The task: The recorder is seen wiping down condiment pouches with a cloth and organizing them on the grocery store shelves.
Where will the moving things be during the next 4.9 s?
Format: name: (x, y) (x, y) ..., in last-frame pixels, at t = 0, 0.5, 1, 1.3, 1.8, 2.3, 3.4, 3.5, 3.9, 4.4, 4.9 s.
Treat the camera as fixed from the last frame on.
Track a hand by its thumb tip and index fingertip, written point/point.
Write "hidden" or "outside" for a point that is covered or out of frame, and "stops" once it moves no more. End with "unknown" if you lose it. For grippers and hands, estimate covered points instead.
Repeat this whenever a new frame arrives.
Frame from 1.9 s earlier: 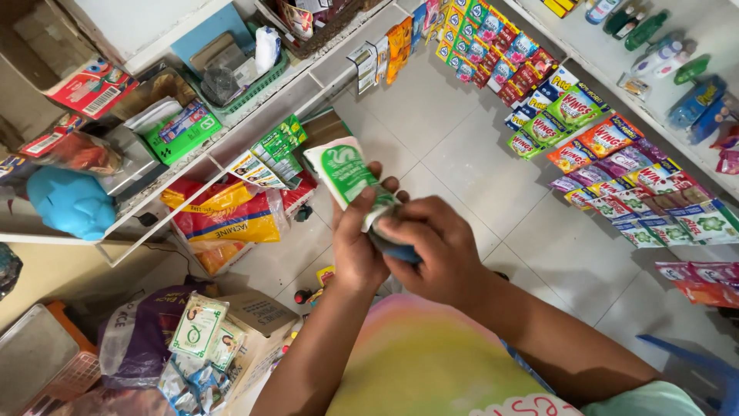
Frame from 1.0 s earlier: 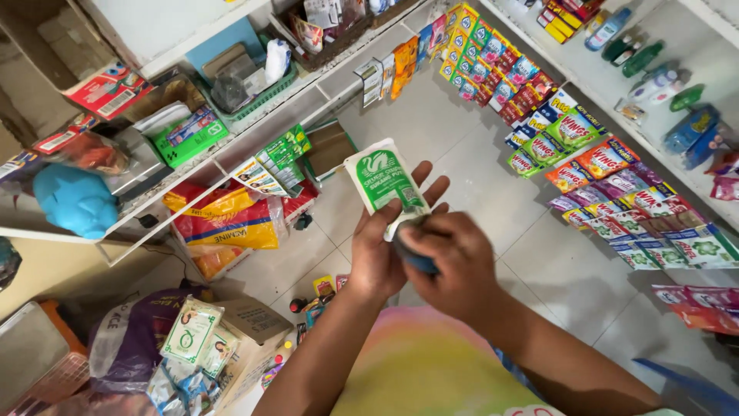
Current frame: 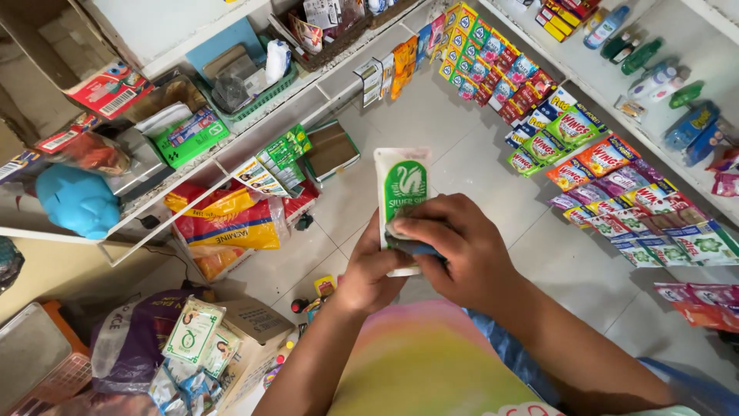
green and white vinegar pouch: (402, 208) (406, 214) (415, 219) (422, 237) (403, 240) (402, 223) (392, 237) (394, 245) (398, 230) (387, 227) (391, 221)
blue-grey cloth: (412, 243) (410, 243) (408, 246) (443, 183) (412, 225) (403, 238) (387, 246) (395, 226) (389, 250) (405, 227) (426, 200)
left hand: (401, 262)/(413, 197) (406, 271)/(416, 199) (412, 276)/(424, 204) (411, 287)/(428, 197) (403, 280)/(407, 189) (399, 274)/(397, 181) (401, 278)/(394, 190) (405, 279)/(397, 193) (401, 278)/(401, 193) (395, 270)/(388, 182) (394, 267)/(385, 178)
right hand: (421, 242)/(405, 217) (409, 245)/(395, 219) (414, 242)/(394, 218) (439, 195)/(426, 169) (417, 226)/(394, 205) (405, 243)/(389, 217) (400, 245)/(372, 229) (407, 232)/(378, 215) (405, 247)/(377, 228) (409, 230)/(393, 205) (413, 202)/(416, 177)

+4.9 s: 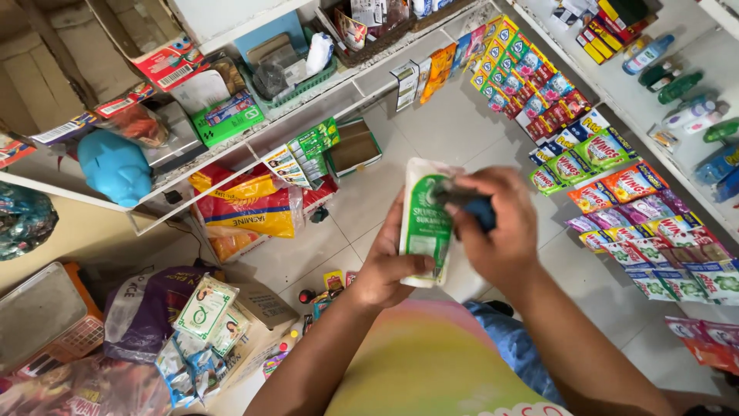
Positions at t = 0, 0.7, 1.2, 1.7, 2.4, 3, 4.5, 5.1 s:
green and white vinegar pouch: (428, 222) (415, 214) (414, 212) (410, 204) (433, 216) (420, 213) (431, 226) (428, 231)
blue-grey cloth: (469, 205) (462, 203) (459, 222) (449, 246) (478, 208) (466, 205) (479, 199) (467, 184)
left hand: (428, 268)/(425, 178) (423, 258)/(408, 175) (420, 253)/(402, 171) (413, 245)/(397, 163) (432, 261)/(425, 175) (422, 257)/(413, 181) (425, 271)/(428, 188) (424, 275)/(423, 188)
right hand: (454, 205)/(462, 180) (447, 203)/(462, 177) (439, 232)/(448, 207) (436, 247)/(447, 222) (457, 218)/(472, 194) (445, 216)/(461, 191) (457, 203)/(475, 179) (446, 187)/(460, 165)

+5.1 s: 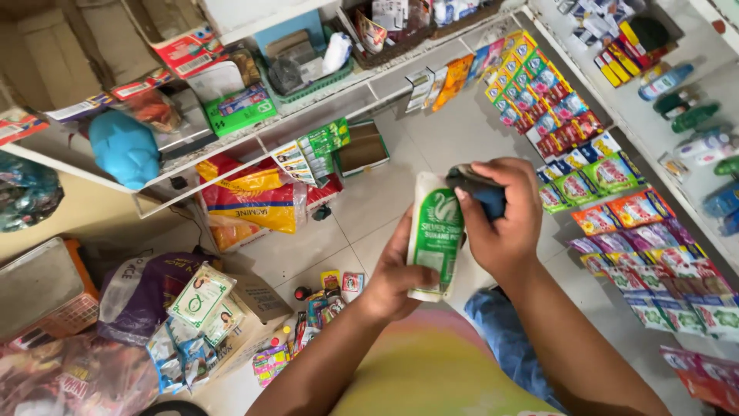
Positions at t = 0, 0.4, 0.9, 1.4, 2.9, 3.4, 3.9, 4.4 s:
green and white vinegar pouch: (436, 236) (424, 223) (417, 220) (433, 232) (390, 211) (412, 223) (383, 216) (386, 218)
blue-grey cloth: (480, 192) (445, 245) (434, 250) (452, 191) (421, 271) (431, 238) (415, 279) (443, 236)
left hand: (429, 279)/(434, 193) (423, 271)/(421, 187) (413, 270)/(418, 181) (432, 268)/(431, 184) (363, 205)/(390, 173) (380, 212)/(412, 179) (371, 211)/(388, 175) (362, 208)/(389, 184)
right hand: (459, 194)/(475, 172) (438, 246)/(438, 221) (426, 251)/(429, 224) (442, 193)/(446, 168) (413, 277)/(408, 248) (422, 249)/(412, 224) (408, 283)/(398, 255) (449, 236)/(433, 219)

